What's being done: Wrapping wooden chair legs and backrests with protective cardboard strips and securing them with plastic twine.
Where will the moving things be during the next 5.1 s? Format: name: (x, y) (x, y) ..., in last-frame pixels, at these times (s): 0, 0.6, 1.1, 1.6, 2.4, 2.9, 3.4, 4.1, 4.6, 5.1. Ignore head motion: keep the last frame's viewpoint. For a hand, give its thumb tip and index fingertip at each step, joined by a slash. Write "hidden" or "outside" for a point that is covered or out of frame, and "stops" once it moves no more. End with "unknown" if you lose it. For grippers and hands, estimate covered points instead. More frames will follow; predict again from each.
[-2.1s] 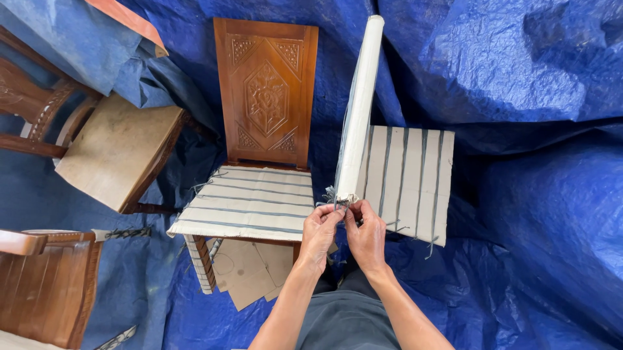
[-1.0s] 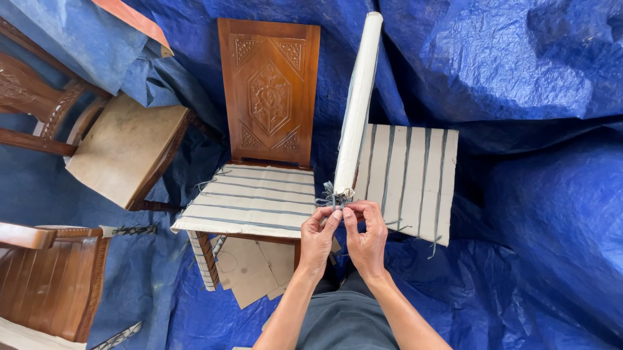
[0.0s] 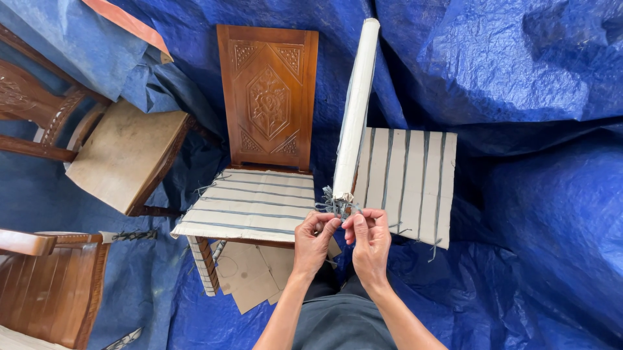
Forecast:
grey plastic twine piece: (345, 216) (360, 215) (375, 203) (377, 206) (368, 204) (351, 201) (341, 202) (346, 205) (348, 204) (359, 199)
left hand: (339, 221)/(337, 218) (332, 212)/(327, 209) (327, 195)/(321, 195) (330, 196)/(327, 188) (337, 200)/(333, 192) (332, 197)/(331, 191) (332, 196)/(330, 191) (335, 199)/(331, 196) (338, 195)/(336, 197) (343, 195)/(338, 192)
right hand: (356, 217)/(356, 215) (393, 212)/(393, 212) (420, 202)/(421, 204) (420, 202)/(447, 193) (389, 201)/(410, 181) (358, 202)/(368, 189) (348, 198)/(352, 199) (356, 201)/(354, 207) (360, 201)/(358, 206) (355, 206)/(353, 211)

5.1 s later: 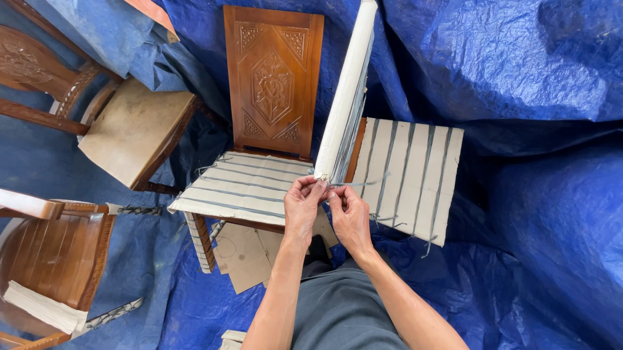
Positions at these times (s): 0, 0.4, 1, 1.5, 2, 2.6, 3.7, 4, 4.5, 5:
grey plastic twine piece: (337, 186) (332, 183) (328, 184) (321, 184) (325, 186) (325, 186) (329, 190) (336, 192) (326, 186) (336, 182)
right hand: (331, 192)/(329, 197) (334, 188)/(332, 191) (330, 187)/(333, 184) (328, 188)/(329, 183) (330, 187)/(331, 181) (330, 187)/(331, 182) (327, 193)/(328, 185) stops

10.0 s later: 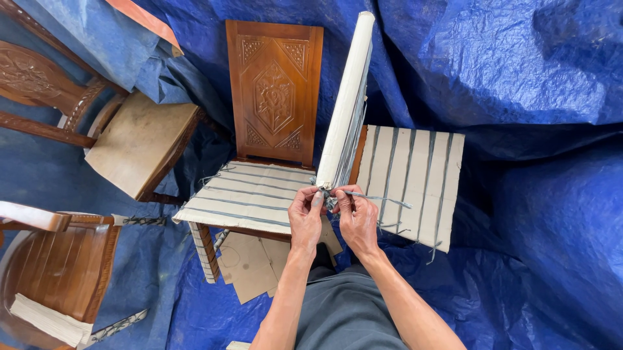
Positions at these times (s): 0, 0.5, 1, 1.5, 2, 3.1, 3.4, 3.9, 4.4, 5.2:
grey plastic twine piece: (347, 192) (351, 192) (354, 191) (355, 190) (355, 190) (349, 192) (351, 194) (353, 193) (354, 192) (354, 179)
left hand: (320, 193)/(322, 190) (316, 190)/(318, 188) (311, 189)/(312, 185) (309, 187)/(310, 184) (308, 187)/(309, 184) (324, 190)/(321, 184) (324, 190)/(322, 184) (327, 192)/(322, 184) (326, 193)/(321, 183) (306, 210)/(307, 206)
right hand: (337, 191)/(334, 194) (344, 188)/(339, 192) (351, 186)/(345, 191) (354, 186)/(348, 190) (354, 186)/(348, 191) (333, 194)/(338, 189) (340, 190)/(340, 192) (344, 190)/(342, 192) (345, 190)/(343, 191) (360, 241)/(360, 240)

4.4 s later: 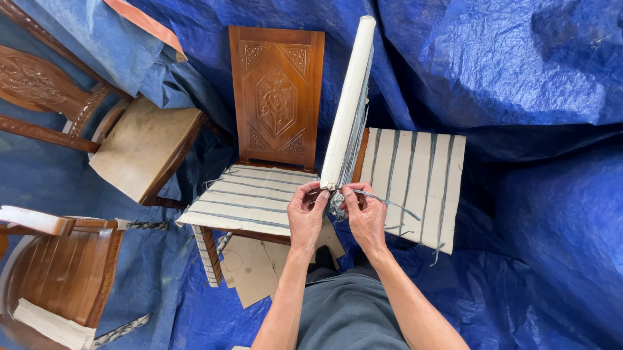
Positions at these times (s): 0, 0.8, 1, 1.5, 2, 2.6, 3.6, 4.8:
left hand: (326, 193)/(321, 183) (306, 211)/(307, 206) (293, 261)/(294, 261) (284, 334)/(284, 335) outside outside (249, 302)/(251, 297) unknown
right hand: (345, 189)/(343, 191) (361, 241)/(361, 240) (384, 271)/(381, 270) (400, 336)/(396, 336) outside outside (307, 301)/(310, 301) (319, 307)/(322, 306)

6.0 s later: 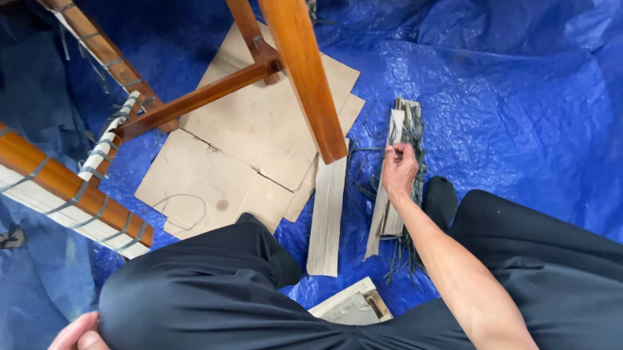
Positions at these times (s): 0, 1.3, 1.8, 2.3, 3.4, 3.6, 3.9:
wide corrugated cardboard strip: (327, 212) (323, 203) (271, 97) (308, 31) (311, 51) (315, 54) (320, 63)
narrow corrugated cardboard strip: (386, 187) (376, 175) stops
left hand: (83, 331)/(88, 325) (302, 197)/(290, 192) (297, 117)/(280, 114) (302, 24)/(282, 22) (318, 42)/(293, 46) stops
right hand: (389, 148)/(393, 149) (327, 212)/(320, 220) (340, 150)/(326, 166) (349, 105)/(360, 95) (343, 107)/(340, 88) (351, 107)/(344, 94) (436, 111)/(432, 108)

